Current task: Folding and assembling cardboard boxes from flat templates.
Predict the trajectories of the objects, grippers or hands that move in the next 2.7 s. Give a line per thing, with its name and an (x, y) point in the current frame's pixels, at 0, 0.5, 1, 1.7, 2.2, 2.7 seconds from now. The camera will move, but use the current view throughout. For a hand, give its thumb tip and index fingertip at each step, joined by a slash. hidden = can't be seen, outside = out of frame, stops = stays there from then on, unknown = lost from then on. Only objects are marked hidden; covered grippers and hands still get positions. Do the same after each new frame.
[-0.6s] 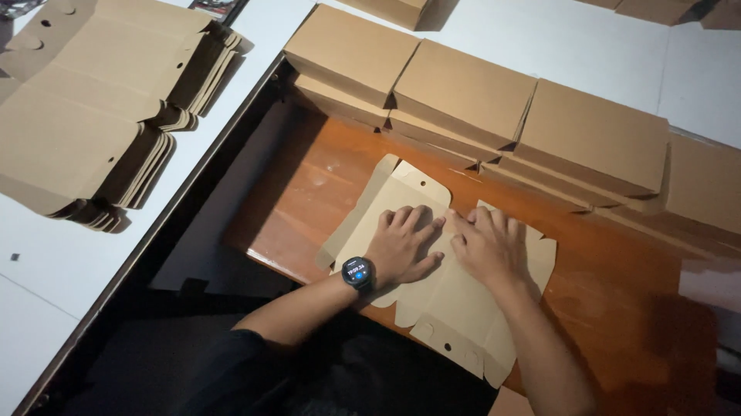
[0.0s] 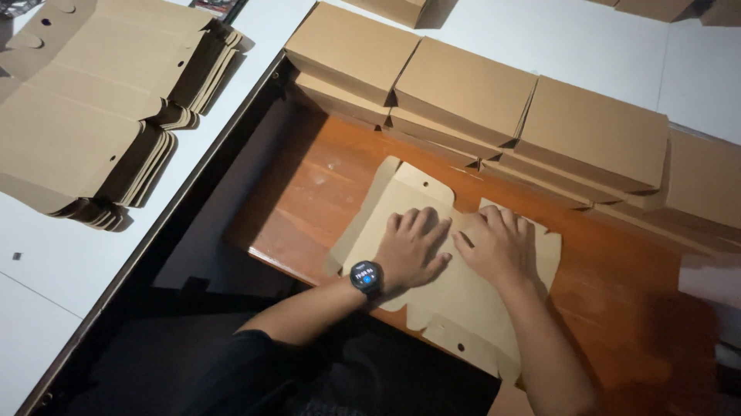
left hand: (449, 255)/(447, 224) (391, 246)/(392, 213) (391, 243)/(391, 211) (420, 227)/(427, 197) (412, 222)/(417, 194) (409, 224)/(417, 195)
right hand: (461, 231)/(470, 226) (466, 218)/(478, 204) (445, 212)/(445, 207) (442, 221)/(443, 221) (447, 228)/(444, 210) (429, 221)/(426, 197)

